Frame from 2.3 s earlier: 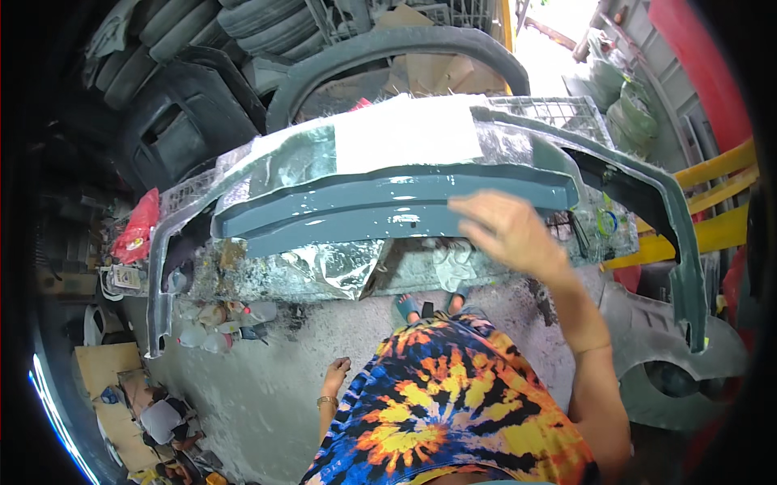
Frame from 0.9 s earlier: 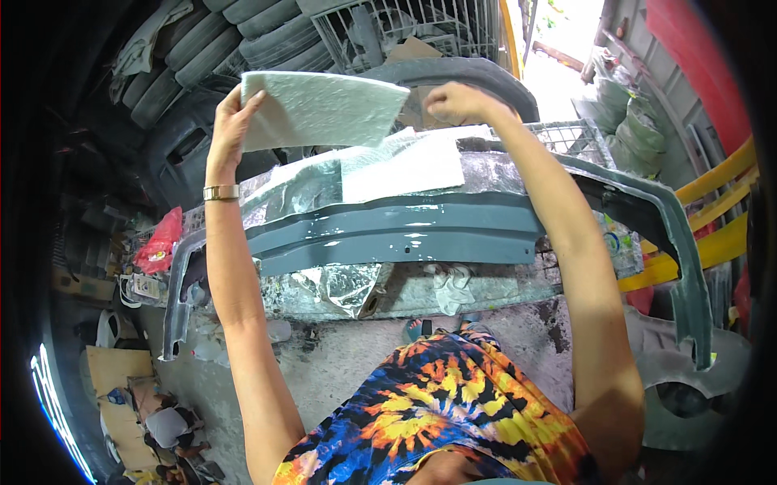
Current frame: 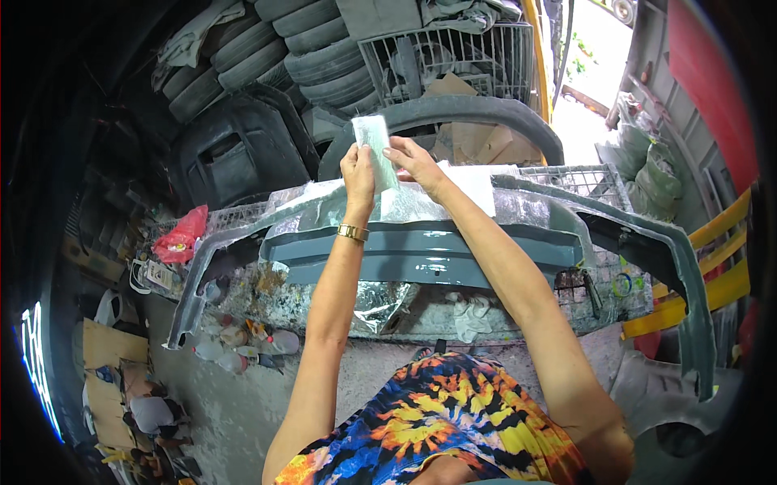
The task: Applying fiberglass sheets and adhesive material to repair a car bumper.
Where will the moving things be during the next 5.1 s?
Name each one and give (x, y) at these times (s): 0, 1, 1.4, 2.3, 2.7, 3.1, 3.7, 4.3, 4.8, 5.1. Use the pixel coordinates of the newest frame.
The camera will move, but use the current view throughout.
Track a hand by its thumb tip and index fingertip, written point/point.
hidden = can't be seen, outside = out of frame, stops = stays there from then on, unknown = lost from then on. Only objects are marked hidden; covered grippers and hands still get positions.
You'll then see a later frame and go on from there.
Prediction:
large white fiberglass sheet: (374, 152) (395, 152) (447, 150) (426, 179) (399, 171) (431, 186) (449, 190) (426, 183) (430, 173) (414, 174)
long frayed fiberglass sheet: hidden hidden hidden hidden hidden hidden hidden (298, 141) (81, 230) (156, 358)
left hand: (365, 142)/(373, 151) (282, 125)/(285, 120) (394, 146)/(357, 122) (320, 177)/(317, 180) (276, 163)/(275, 149) (329, 159)/(321, 143) (457, 166)/(443, 159) (262, 89)/(257, 104) (35, 228)/(33, 224) (112, 369)/(125, 378)
right hand: (384, 155)/(384, 147) (411, 136)/(408, 124) (408, 123)/(411, 119) (515, 154)/(510, 147) (474, 152)/(467, 122) (455, 162)/(457, 153) (470, 159)/(483, 163) (482, 148)/(488, 142) (486, 140)/(488, 130) (351, 225)/(347, 215)

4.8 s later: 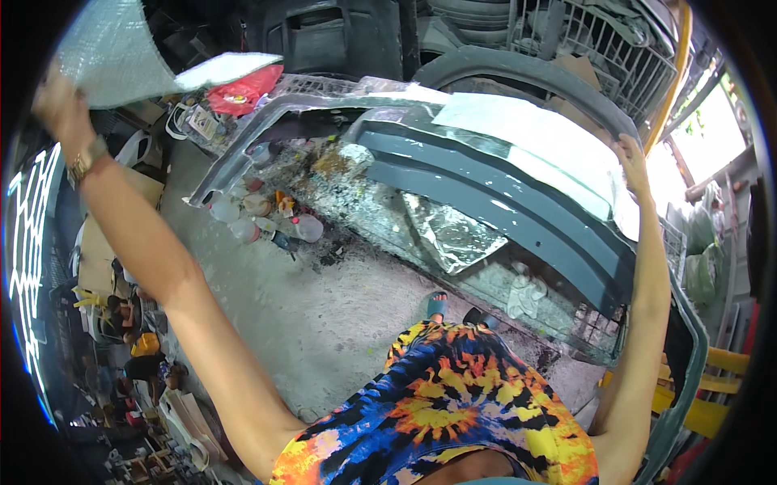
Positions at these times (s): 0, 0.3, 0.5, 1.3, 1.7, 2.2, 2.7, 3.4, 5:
long frayed fiberglass sheet: (121, 58) (172, 233) (263, 262) (328, 259) (313, 243) (295, 236) (289, 212) (287, 202) (275, 220)
right hand: (617, 145)/(620, 136) (497, 159)/(490, 144) (330, 268)/(340, 226) (325, 259)/(330, 264) (310, 229)/(316, 239) (305, 214)/(310, 224) (295, 212)/(299, 217) (290, 204)/(294, 201) (282, 217)/(290, 221)

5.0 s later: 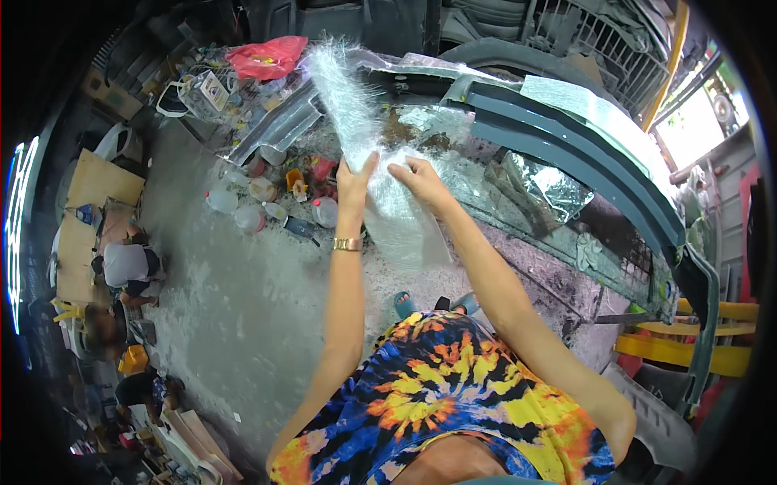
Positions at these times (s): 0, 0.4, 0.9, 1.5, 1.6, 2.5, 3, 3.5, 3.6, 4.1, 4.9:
long frayed fiberglass sheet: (376, 170) (374, 172) (379, 186) (364, 174) (368, 178) (366, 196) (363, 218) (373, 234) (393, 234) (465, 200) (473, 189)
frayed white fiberglass piece: hidden hidden hidden hidden hidden hidden (423, 199) (496, 267) (515, 285) (572, 342) (566, 287)
left hand: (360, 152)/(361, 149) (377, 171)/(380, 173) (364, 168)/(365, 163) (368, 175)/(371, 168) (362, 172)/(364, 164) (358, 188)/(354, 185) (333, 212)/(340, 222) (369, 251)/(369, 234) (382, 253)/(384, 234) (455, 179)/(466, 172) (518, 271)/(517, 272)
right hand: (389, 165)/(391, 173) (382, 167)/(389, 168) (388, 167)/(387, 173) (391, 158)/(383, 166) (405, 152)/(394, 157) (392, 171)/(389, 184) (430, 178)/(426, 189) (532, 304)/(535, 300) (557, 324)/(558, 320) (582, 351)/(585, 340) (619, 286)/(616, 280)

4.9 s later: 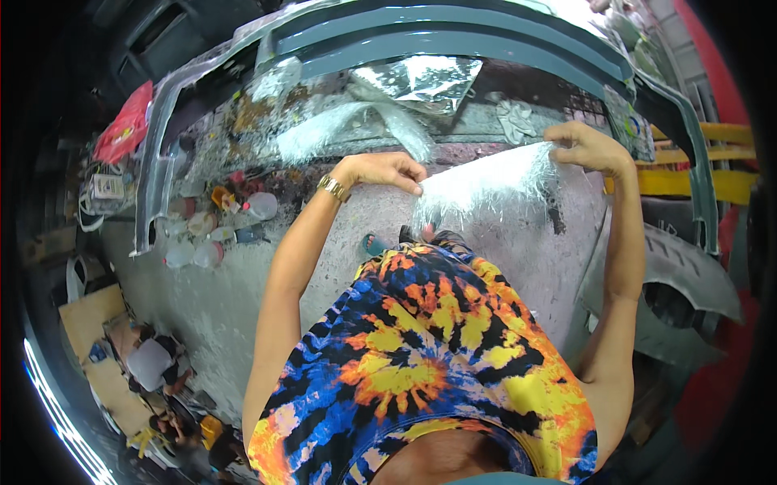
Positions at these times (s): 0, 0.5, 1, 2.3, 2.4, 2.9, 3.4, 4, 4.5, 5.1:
frayed white fiberglass piece: (488, 184) (368, 199) (311, 214) (251, 154) (258, 146) (254, 43) (245, 37) (250, 93) (277, 180) (278, 153)
small white fiberglass tuft: hidden hidden hidden (356, 168) (363, 173) (386, 178) (393, 168) (338, 117) (281, 143) hidden
left hand: (421, 191)/(424, 190) (374, 188)/(371, 185) (267, 210)/(265, 206) (236, 145)/(241, 154) (245, 139)/(249, 139) (239, 47)/(236, 49) (230, 38)/(228, 36) (233, 99)/(233, 97) (265, 195)/(262, 196) (266, 151)/(271, 165)
right hand: (558, 158)/(552, 150) (390, 191)/(390, 181) (363, 205)/(370, 202) (355, 152)/(368, 157) (360, 160)/(371, 164) (376, 164)/(382, 166) (385, 154)/(389, 156) (332, 97)/(330, 91) (273, 136)/(260, 130) (280, 145)/(285, 144)

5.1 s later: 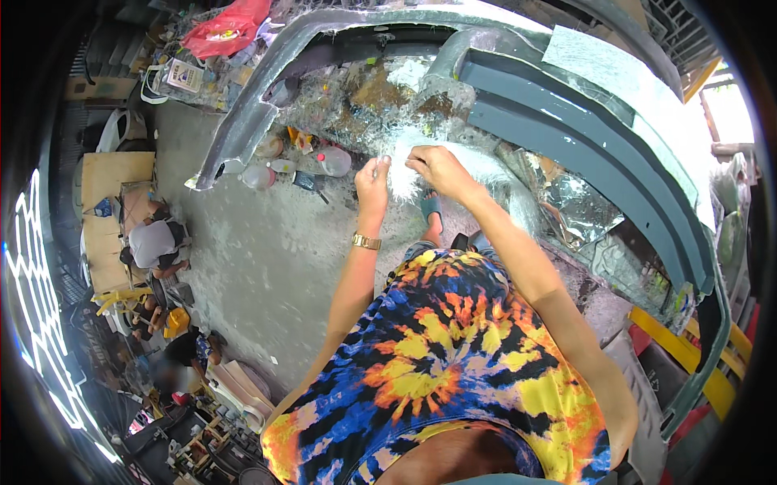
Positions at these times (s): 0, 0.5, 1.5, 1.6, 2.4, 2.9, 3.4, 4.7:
frayed white fiberglass piece: (402, 170) (385, 160) (455, 178) (453, 167) (432, 152) (417, 164) (425, 154) (435, 134)
left hand: (390, 159)/(388, 174) (369, 139)/(371, 158) (445, 165)/(446, 156) (443, 161)/(451, 160) (413, 145)/(439, 153) (394, 139)/(408, 147) (407, 135)/(426, 142) (440, 131)/(447, 132)
right hand: (410, 166)/(413, 165) (405, 172)/(412, 174) (473, 175)/(473, 186) (458, 176)/(456, 184) (440, 161)/(438, 160) (439, 179)/(441, 180) (430, 163)/(439, 160) (456, 147)/(456, 144)

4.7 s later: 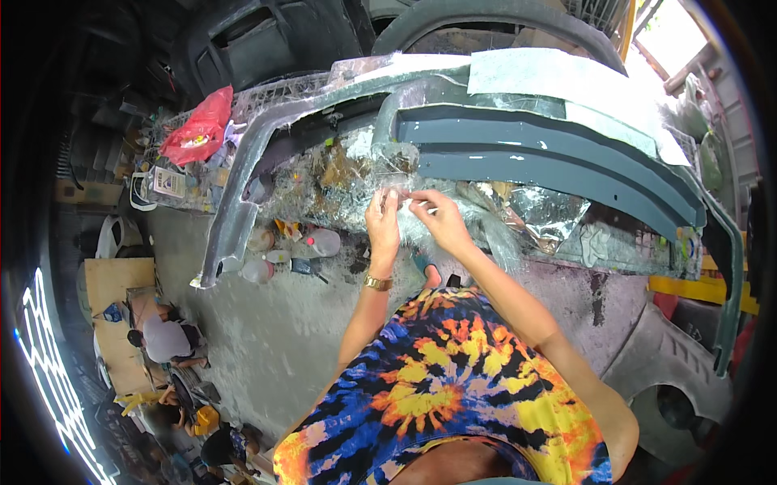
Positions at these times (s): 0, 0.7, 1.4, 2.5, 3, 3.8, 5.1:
frayed white fiberglass piece: (397, 194) (400, 131) (399, 127) (410, 134) (410, 134) (410, 134) hidden
small white fiberglass tuft: hidden hidden hidden (380, 211) (375, 201) (375, 192) (395, 128)
left hand: (394, 191)/(401, 190) (399, 140)/(398, 147) (398, 140)/(394, 152) (374, 207)/(381, 218) (374, 212)/(374, 214) (363, 199)/(362, 200) (390, 127)/(380, 131)
right hand: (412, 201)/(412, 198) (420, 150)/(419, 138) (409, 141)/(405, 120) (463, 272)/(459, 266) (418, 222)/(418, 206) (412, 235)/(426, 223) (415, 178)/(415, 168)

